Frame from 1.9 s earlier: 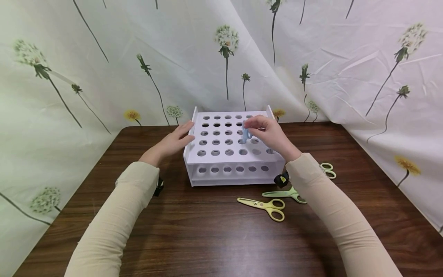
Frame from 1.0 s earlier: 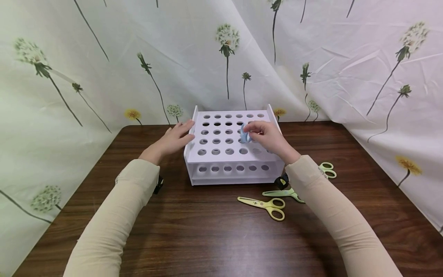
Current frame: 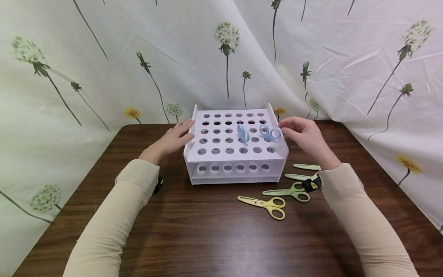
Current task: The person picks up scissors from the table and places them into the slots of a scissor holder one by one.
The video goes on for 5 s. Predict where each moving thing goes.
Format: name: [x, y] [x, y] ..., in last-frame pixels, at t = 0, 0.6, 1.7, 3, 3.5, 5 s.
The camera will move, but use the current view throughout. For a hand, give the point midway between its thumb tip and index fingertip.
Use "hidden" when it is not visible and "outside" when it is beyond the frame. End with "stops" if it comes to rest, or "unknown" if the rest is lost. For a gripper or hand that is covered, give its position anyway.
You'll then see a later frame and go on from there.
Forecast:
light green scissors: [311, 167] [311, 167] [311, 167] [321, 169] [322, 168] [333, 134]
right hand: [271, 128] [297, 132] [322, 153] [323, 173] [324, 170] [336, 134]

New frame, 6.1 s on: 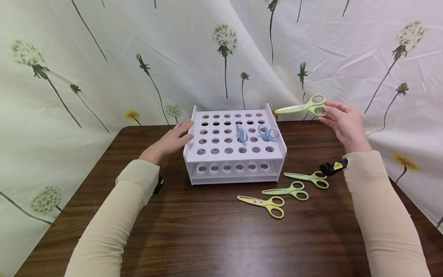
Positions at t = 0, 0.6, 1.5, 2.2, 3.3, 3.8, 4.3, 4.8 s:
light green scissors: [305, 107] [288, 97] [265, 100] [250, 104] [234, 112] [226, 118] [223, 121] [220, 125]
right hand: [314, 104] [297, 93] [275, 89] [259, 91] [238, 98] [228, 103] [223, 107] [218, 112]

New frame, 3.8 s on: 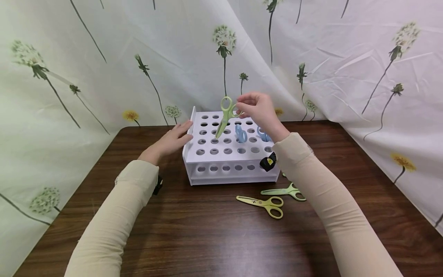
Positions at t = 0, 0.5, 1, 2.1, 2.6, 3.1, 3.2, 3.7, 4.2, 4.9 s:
light green scissors: [226, 118] [222, 121] [220, 126] [216, 134] stops
right hand: [228, 104] [222, 107] [217, 112] [210, 126] [209, 130] [209, 131] [210, 130] [220, 124] [232, 118] [255, 114]

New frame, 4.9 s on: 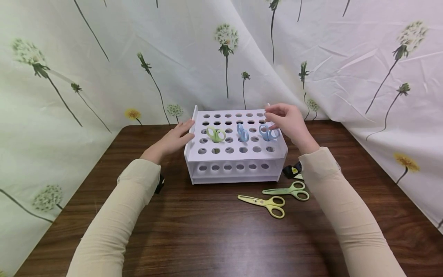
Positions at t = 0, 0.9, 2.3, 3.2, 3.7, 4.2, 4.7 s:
light green scissors: [299, 176] [299, 176] [299, 176] [299, 176] [299, 176] [309, 179] [310, 172]
right hand: [257, 113] [289, 116] [315, 141] [314, 167] [312, 173] [312, 176] [314, 167]

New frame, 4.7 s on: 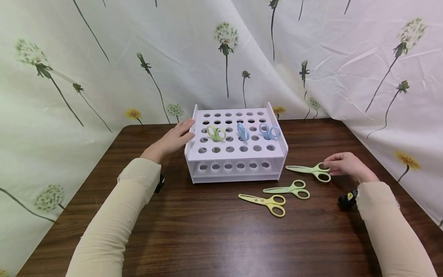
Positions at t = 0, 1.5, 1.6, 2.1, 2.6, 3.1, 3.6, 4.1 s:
light green scissors: [311, 170] [317, 121] [316, 120] [310, 117] [304, 118] [295, 125] [288, 130] [282, 133]
right hand: [314, 165] [323, 107] [321, 105] [313, 100] [303, 100] [290, 105] [281, 108] [271, 113]

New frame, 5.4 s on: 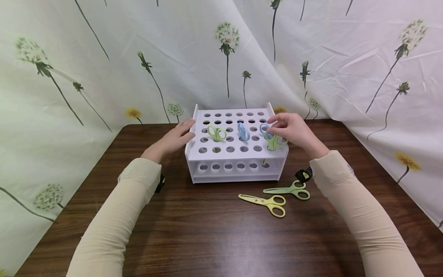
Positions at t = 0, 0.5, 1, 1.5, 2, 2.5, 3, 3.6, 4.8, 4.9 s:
right hand: [259, 128] [256, 132] [263, 130] [285, 133] [292, 140] [295, 149] [296, 157] [290, 168] [290, 181] [290, 182]

